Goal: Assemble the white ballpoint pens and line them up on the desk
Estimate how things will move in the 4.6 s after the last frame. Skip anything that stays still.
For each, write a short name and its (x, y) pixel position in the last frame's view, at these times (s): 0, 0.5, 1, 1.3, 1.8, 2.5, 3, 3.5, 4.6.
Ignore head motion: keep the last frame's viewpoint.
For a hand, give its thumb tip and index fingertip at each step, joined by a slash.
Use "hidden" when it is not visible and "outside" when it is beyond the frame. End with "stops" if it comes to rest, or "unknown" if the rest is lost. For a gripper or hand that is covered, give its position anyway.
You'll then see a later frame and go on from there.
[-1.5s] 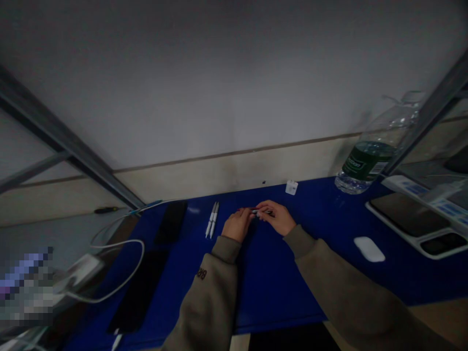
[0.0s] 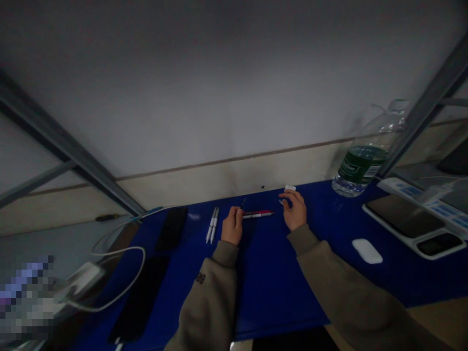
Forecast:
white ballpoint pen with gray grip: (241, 207) (253, 216) stops
left hand: (242, 212)/(244, 213) (254, 222)/(256, 217) stops
right hand: (284, 201)/(280, 196) (260, 214)/(254, 209) (266, 209)/(259, 209) (268, 209)/(261, 208) (267, 208)/(262, 207) (264, 212)/(260, 209) (265, 210)/(261, 208) (266, 211)/(260, 209) (268, 211)/(262, 205)

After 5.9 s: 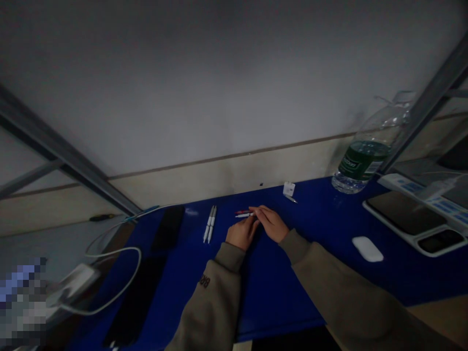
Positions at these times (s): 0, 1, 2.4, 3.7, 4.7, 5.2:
white pen barrel: (290, 199) (291, 199) (264, 206) (260, 217) (260, 217) hidden
left hand: (259, 224)/(256, 220) (253, 217)/(247, 226) (254, 219)/(249, 225) (258, 225)/(254, 217) (255, 222)/(256, 222) (257, 223)/(257, 220)
right hand: (258, 211)/(249, 208) (291, 199)/(295, 195) (265, 204)/(262, 205) (255, 216)/(259, 222) stops

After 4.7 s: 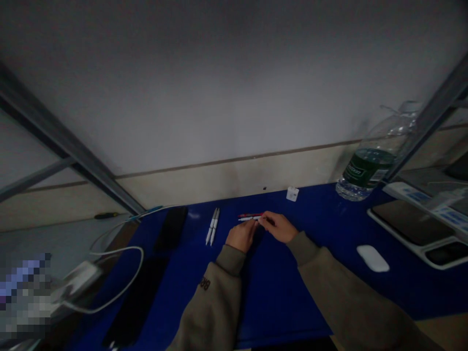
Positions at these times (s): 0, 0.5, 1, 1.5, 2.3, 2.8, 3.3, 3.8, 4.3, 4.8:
white ballpoint pen with gray grip: (258, 221) (260, 221) (265, 220) (235, 207) (223, 215) (221, 220) (219, 226) stops
white ballpoint pen with gray grip: (249, 218) (249, 218) (249, 218) (249, 218) (249, 218) (260, 221) (261, 221) (259, 220) (257, 223) (261, 221)
left hand: (258, 225)/(259, 226) (261, 226)/(260, 224) (265, 228)/(264, 223) (235, 214)/(231, 216) (225, 220)/(220, 223) (244, 220)/(238, 214) (254, 225)/(254, 222) (253, 221)/(250, 222) (250, 222)/(249, 222) (255, 226)/(253, 226)
right hand: (260, 220)/(261, 225) (260, 218)/(259, 225) (265, 213)/(269, 229) (269, 209)/(273, 217) (264, 223)/(264, 218) (264, 223)/(267, 219) (261, 225)/(259, 222) (260, 224)/(258, 224) (260, 225)/(256, 223) (264, 215)/(260, 220)

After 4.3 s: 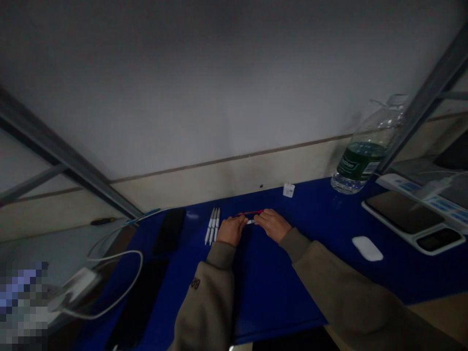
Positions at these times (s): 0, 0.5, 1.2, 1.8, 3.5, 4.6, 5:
white ballpoint pen with gray grip: (251, 221) (253, 221) (254, 220) (252, 218) (242, 214) (250, 220) (249, 217)
white pen barrel: hidden (259, 218) (260, 217) (261, 215) (285, 198) stops
left hand: (247, 220)/(246, 221) (252, 224)/(251, 224) (254, 224)/(255, 218) (252, 222)/(253, 221) (246, 212)/(246, 228) (254, 220)/(256, 219) (252, 219)/(253, 219)
right hand: (257, 223)/(254, 221) (260, 212)/(257, 218) (260, 214)/(256, 211) (259, 218)/(256, 212) (285, 200)/(284, 193) (265, 208)/(259, 208) (266, 207)/(260, 208)

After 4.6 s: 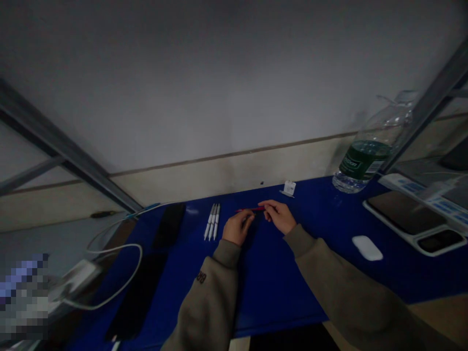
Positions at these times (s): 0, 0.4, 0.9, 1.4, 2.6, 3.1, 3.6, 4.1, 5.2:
white ballpoint pen with gray grip: (250, 216) (249, 214) (247, 213) (248, 213) (248, 214) (249, 215) (249, 214) (254, 219) (242, 209)
left hand: (254, 217)/(256, 216) (252, 216)/(253, 216) (250, 214)/(253, 215) (250, 214)/(251, 219) (247, 212)/(249, 220) (247, 212)/(249, 220) (248, 213)/(250, 219) (258, 221)/(258, 219) (244, 210)/(246, 220)
right hand: (265, 205)/(259, 206) (266, 205)/(260, 205) (265, 206)/(259, 204) (265, 205)/(258, 205) (263, 206)/(256, 205) (263, 207)/(256, 205) (262, 208)/(256, 207) (257, 213)/(251, 213) (274, 199)/(268, 195)

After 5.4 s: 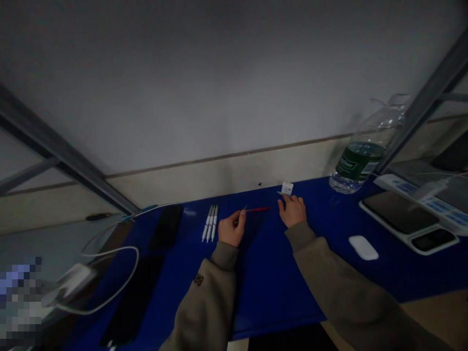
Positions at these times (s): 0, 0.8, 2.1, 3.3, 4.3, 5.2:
white ballpoint pen with gray grip: (243, 211) (248, 214) (250, 221) (252, 218) (256, 221) (256, 220)
white pen barrel: (284, 194) (268, 199) (258, 217) (259, 217) (261, 219) hidden
left hand: (244, 212)/(245, 219) (249, 216)/(244, 226) (254, 224)/(250, 223) (252, 219)/(250, 227) (260, 225)/(257, 221) (256, 223)/(256, 224)
right hand: (280, 200)/(282, 195) (270, 201)/(271, 198) (255, 219)/(254, 215) (254, 220)/(254, 218) (257, 213)/(262, 223) (257, 213)/(260, 225)

